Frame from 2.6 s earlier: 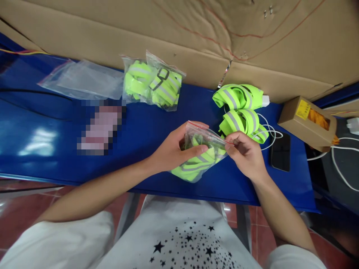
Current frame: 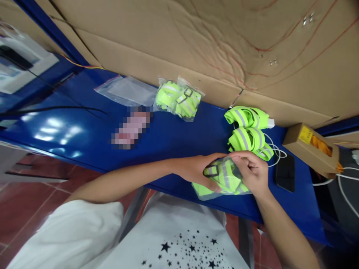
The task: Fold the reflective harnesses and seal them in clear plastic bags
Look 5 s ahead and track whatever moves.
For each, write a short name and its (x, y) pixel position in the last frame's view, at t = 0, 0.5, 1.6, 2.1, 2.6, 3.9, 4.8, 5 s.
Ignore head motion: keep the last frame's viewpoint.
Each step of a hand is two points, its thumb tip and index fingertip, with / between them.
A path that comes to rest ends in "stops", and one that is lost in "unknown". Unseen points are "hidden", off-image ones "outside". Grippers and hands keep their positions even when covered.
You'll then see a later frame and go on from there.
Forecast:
neon reflective harness in clear zip bag: (222, 178) (153, 75) (206, 114) stops
neon reflective harness with black buckle: (248, 142) (248, 142) (247, 143) (234, 154) (223, 144) (233, 145) (231, 158) (229, 158)
left hand: (221, 193)/(230, 159) (162, 70)/(154, 67) (220, 147)/(226, 141) (219, 174)/(238, 140) (220, 135)/(222, 123) (194, 110)/(208, 102) (226, 154)/(227, 137) (225, 153)/(227, 136)
right hand: (233, 158)/(228, 156) (222, 161)/(220, 149) (233, 146)/(241, 136) (243, 140)/(232, 139) (246, 142)/(233, 140) (273, 141)/(262, 163) (261, 138)/(237, 152) (255, 139)/(231, 147)

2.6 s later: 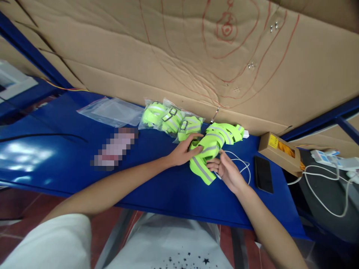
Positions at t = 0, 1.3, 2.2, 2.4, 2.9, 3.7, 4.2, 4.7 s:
neon reflective harness with black buckle: (206, 155) (214, 155) (215, 167) (213, 167) (210, 167) (208, 168) stops
left hand: (202, 147)/(204, 137) (177, 127)/(188, 120) (208, 164)/(209, 148) (208, 163)/(209, 148) (204, 153)/(205, 149) (201, 147)/(204, 149) stops
right hand: (224, 151)/(214, 150) (243, 149)/(239, 169) (236, 147)/(219, 161) (231, 148)/(213, 157) (229, 151)/(212, 159) (237, 150)/(228, 149) (235, 152)/(227, 151) (217, 163)/(224, 147)

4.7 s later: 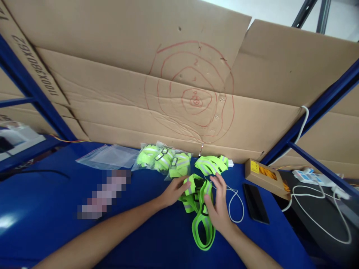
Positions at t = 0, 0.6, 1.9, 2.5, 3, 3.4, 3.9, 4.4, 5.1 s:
neon reflective harness with black buckle: (200, 203) (198, 215) (200, 228) stops
left hand: (192, 182)/(195, 184) (194, 197)/(197, 185) (194, 198)/(205, 189) (194, 197)/(205, 190) (193, 197)/(205, 189) (194, 197)/(206, 190) (193, 196)/(205, 189) (193, 195)/(206, 188) (192, 198)/(202, 191)
right hand: (206, 194)/(210, 178) (195, 207)/(198, 188) (206, 192)/(204, 184) (206, 190)/(204, 186) (206, 190)/(205, 186) (207, 189)/(205, 187) (207, 189)/(205, 187) (206, 188)/(204, 186) (208, 186)/(201, 186)

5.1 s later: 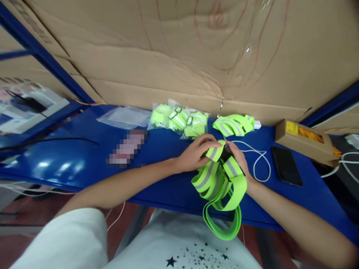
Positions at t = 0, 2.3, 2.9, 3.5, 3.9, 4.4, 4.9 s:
neon reflective harness with black buckle: (220, 182) (213, 172) (216, 183) (214, 181) (211, 177) (209, 176) (216, 150)
left hand: (210, 156)/(223, 148) (205, 148)/(202, 145) (209, 160)/(212, 152) (221, 172)/(222, 151) (218, 166)/(219, 150) (220, 151)/(221, 143) (227, 110)/(227, 106)

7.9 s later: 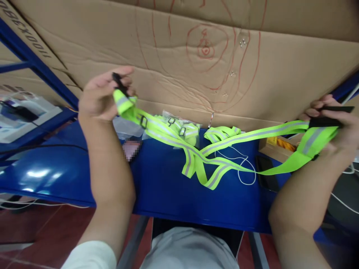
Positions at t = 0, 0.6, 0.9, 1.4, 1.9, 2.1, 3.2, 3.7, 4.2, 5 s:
neon reflective harness with black buckle: (202, 155) (202, 168) (204, 167) (207, 162) (207, 167) (206, 167) (207, 168) (209, 166) (208, 153) (208, 207)
left hand: (113, 82)/(125, 70) (206, 122)/(223, 108) (221, 120)/(219, 109) (210, 122)/(217, 110) (211, 128)/(218, 116) (211, 128)/(219, 115) (217, 130)/(224, 116) (221, 136)/(221, 106) (221, 109)/(215, 80) (228, 119)/(221, 129)
right hand: (314, 100)/(301, 93) (192, 139)/(192, 137) (209, 124)/(207, 122) (222, 129)/(218, 102) (214, 130)/(209, 98) (215, 132)/(205, 102) unknown

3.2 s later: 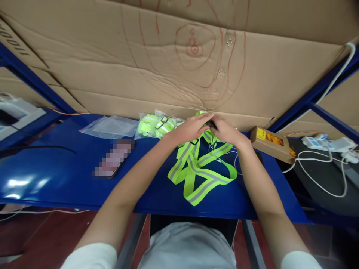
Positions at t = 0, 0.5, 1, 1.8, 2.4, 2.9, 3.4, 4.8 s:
neon reflective harness with black buckle: (200, 163) (200, 161) (199, 147) (199, 196) (197, 165) (191, 160) (194, 159) (198, 168)
left hand: (208, 126)/(215, 112) (210, 131)/(210, 103) (208, 105)/(202, 78) (214, 114)/(209, 124) (205, 154)/(205, 149) (205, 151)/(205, 153) (206, 152)/(207, 154) (212, 164)/(216, 164)

